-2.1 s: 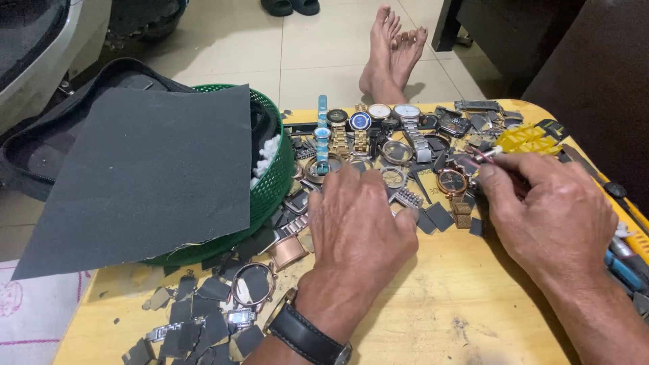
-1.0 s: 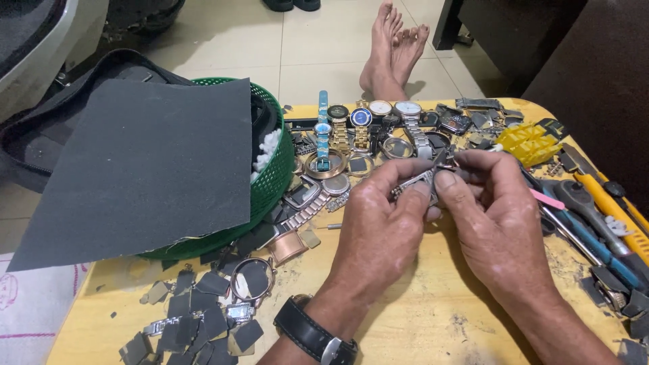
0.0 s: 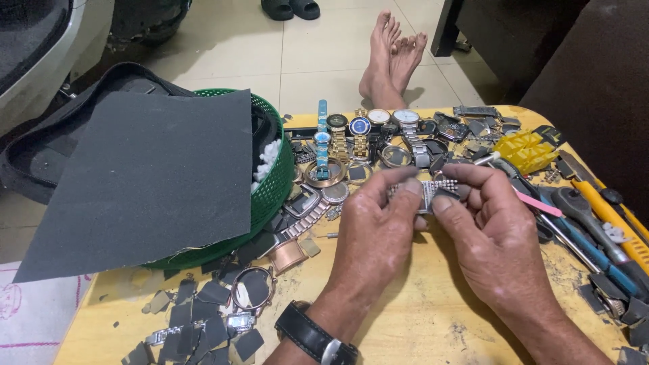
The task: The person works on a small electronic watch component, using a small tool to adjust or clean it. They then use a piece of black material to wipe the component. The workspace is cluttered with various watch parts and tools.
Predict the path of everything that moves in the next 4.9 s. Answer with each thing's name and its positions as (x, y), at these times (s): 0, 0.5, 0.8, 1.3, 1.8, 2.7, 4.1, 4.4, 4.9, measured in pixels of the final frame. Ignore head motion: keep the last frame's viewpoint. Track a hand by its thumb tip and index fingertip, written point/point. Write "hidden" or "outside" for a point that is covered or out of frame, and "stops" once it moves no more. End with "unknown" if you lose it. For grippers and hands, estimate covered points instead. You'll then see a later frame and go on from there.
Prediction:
silver rectangular watch case with link band: (426, 195) (428, 198) (426, 196) (423, 198) (426, 201) (432, 206) stops
small black sandpaper piece: (445, 194) (447, 185) (439, 188) (430, 195) hidden hidden hidden hidden hidden
left hand: (418, 192)/(419, 171) (424, 196)/(423, 182) (418, 192)/(419, 176) (419, 192)/(421, 180) (415, 191)/(420, 179) (423, 195)/(432, 192) (421, 193)/(423, 182) (425, 196)/(430, 187) (426, 196)/(431, 194)
right hand: (444, 208)/(448, 172) (449, 202)/(449, 174) (444, 202)/(447, 174) (442, 206)/(430, 180) (440, 215)/(435, 183) (451, 198)/(453, 179) (449, 207)/(453, 175) (453, 205)/(458, 177) (450, 209)/(457, 172)

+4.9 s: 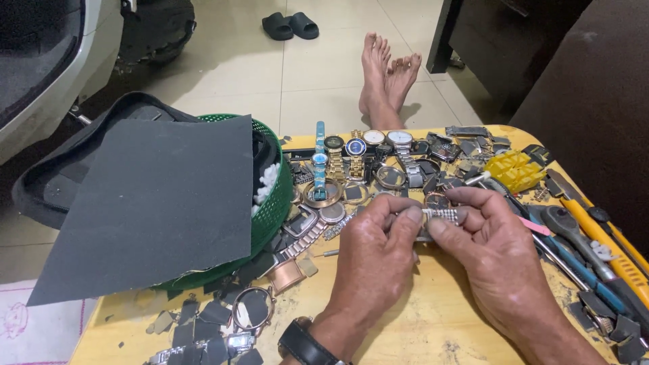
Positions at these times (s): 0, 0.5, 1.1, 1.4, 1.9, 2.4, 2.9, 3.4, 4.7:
silver rectangular watch case with link band: (428, 222) (440, 234) (438, 219) (440, 219) (440, 228) (435, 219) (436, 221) (444, 236) (440, 226)
small black sandpaper piece: hidden (440, 211) hidden hidden hidden hidden (453, 200) hidden hidden
left hand: (418, 217)/(424, 215) (428, 220)/(431, 233) (429, 221)/(428, 225) (429, 218)/(429, 224) (431, 231)/(438, 231) (421, 225)/(427, 228) (425, 228)/(430, 230) (431, 233)/(434, 241) (425, 228)/(429, 235)
right hand: (443, 228)/(449, 192) (454, 216)/(458, 200) (459, 210)/(462, 194) (460, 212)/(465, 193) (456, 216)/(464, 189) (451, 221)/(458, 186) (455, 218)/(462, 187) (456, 208)/(463, 189) (456, 208)/(461, 194)

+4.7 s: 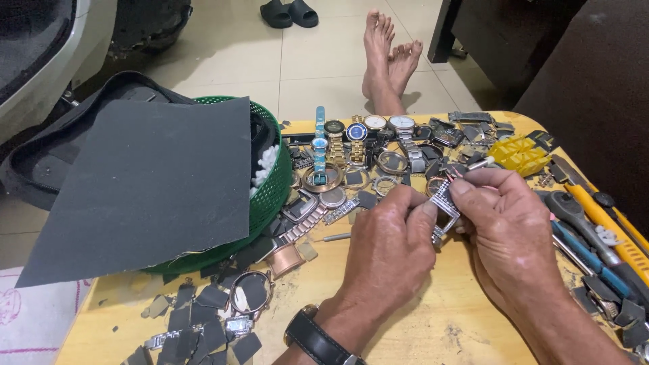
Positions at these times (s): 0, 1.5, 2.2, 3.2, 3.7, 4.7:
silver rectangular watch case with link band: (445, 210) (449, 220) (435, 214) (429, 205) (405, 199) (408, 205)
left hand: (429, 211)/(433, 219) (434, 215)/(438, 225) (425, 207)/(433, 218) (419, 205)/(428, 208) (398, 200)/(397, 193) (397, 206)/(408, 190)
right hand: (461, 191)/(466, 177) (458, 190)/(460, 174) (447, 192)/(448, 173) (447, 193)/(444, 172) (416, 198)/(419, 171) (426, 188)/(427, 168)

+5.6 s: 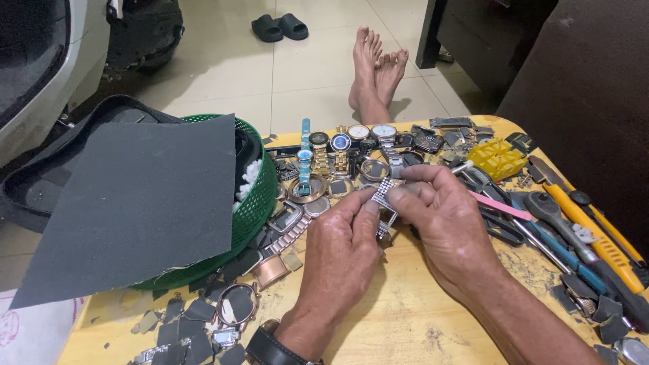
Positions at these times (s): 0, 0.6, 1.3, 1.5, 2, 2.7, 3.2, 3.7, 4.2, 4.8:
silver rectangular watch case with link band: (385, 209) (383, 210) (392, 221) (398, 219) (395, 223) (382, 211) (388, 212) (382, 205) (392, 218) (381, 208)
left hand: (373, 211)/(386, 196) (373, 208)/(385, 191) (379, 214)/(375, 190) (386, 217)/(379, 191) (385, 217)/(381, 196) (374, 210)/(373, 200) (377, 211)/(383, 204) (371, 206)/(372, 200) (383, 215)/(390, 216) (371, 209)/(374, 203)
right hand: (397, 199)/(402, 172) (395, 195)/(385, 179) (395, 199)/(396, 176) (404, 187)/(404, 175) (398, 193)/(404, 175) (396, 203)/(401, 170) (403, 188)/(404, 174) (393, 204)/(398, 171) (396, 193)/(397, 177) (394, 198)/(397, 176)

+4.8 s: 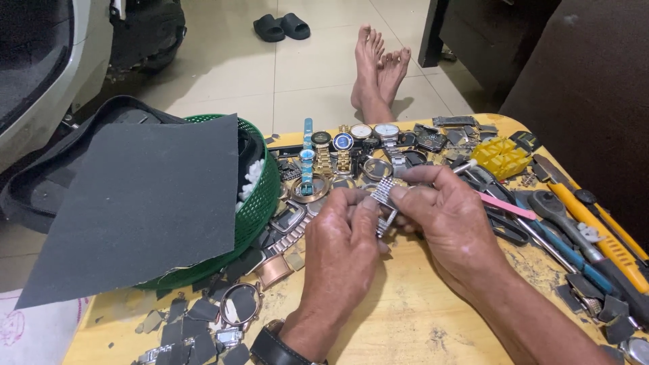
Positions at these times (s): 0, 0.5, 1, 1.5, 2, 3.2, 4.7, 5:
silver rectangular watch case with link band: (384, 207) (389, 210) (381, 209) (381, 205) (390, 203) (391, 213) (398, 215) (398, 214)
left hand: (375, 208)/(377, 202) (381, 212)/(382, 199) (370, 205)/(372, 197) (372, 203)/(372, 197) (373, 192)/(378, 222) (380, 210)/(372, 200) (391, 220)/(394, 210) (387, 217)/(392, 210)
right hand: (397, 196)/(401, 175) (400, 195)/(406, 172) (394, 208)/(394, 175) (393, 201)/(395, 178) (405, 190)/(399, 178) (405, 195)/(404, 174) (408, 190)/(404, 177) (410, 187)/(405, 176)

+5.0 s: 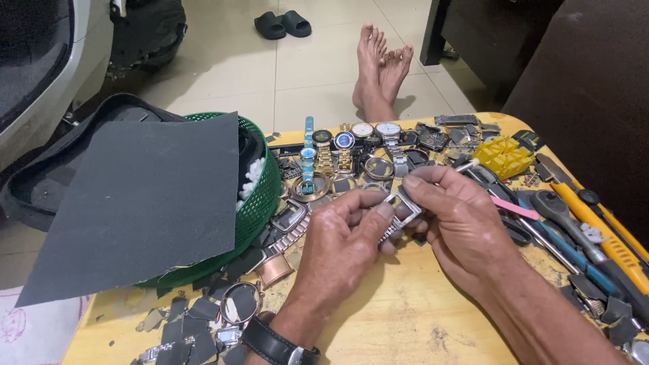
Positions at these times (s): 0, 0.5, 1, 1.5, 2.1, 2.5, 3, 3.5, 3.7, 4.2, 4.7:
silver rectangular watch case with link band: (401, 212) (379, 199) (377, 198) (377, 198) (386, 203) (382, 201) (386, 204) (385, 210) (383, 211) (393, 213) (389, 207)
small black sandpaper piece: (400, 186) (392, 199) (384, 196) (390, 185) (398, 180) (393, 189) (396, 183) (393, 188) (392, 195) (392, 191) (388, 186)
left hand: (389, 215)/(395, 207) (368, 203)/(372, 199) (367, 202)/(371, 187) (368, 203)/(366, 178) (378, 209)/(382, 193) (375, 206)/(384, 198) (377, 207)/(388, 196) (369, 204)/(360, 180) (369, 204)/(362, 177) (377, 208)/(357, 176) (376, 206)/(354, 175)
right hand: (412, 185)/(408, 174) (397, 200)/(397, 174) (392, 198)/(397, 170) (393, 190)/(394, 176) (401, 186)/(403, 167) (399, 194)/(403, 171) (402, 192)/(402, 173) (401, 190)/(400, 176) (399, 199)/(395, 175) (402, 189)/(400, 175) (397, 190)/(394, 200)

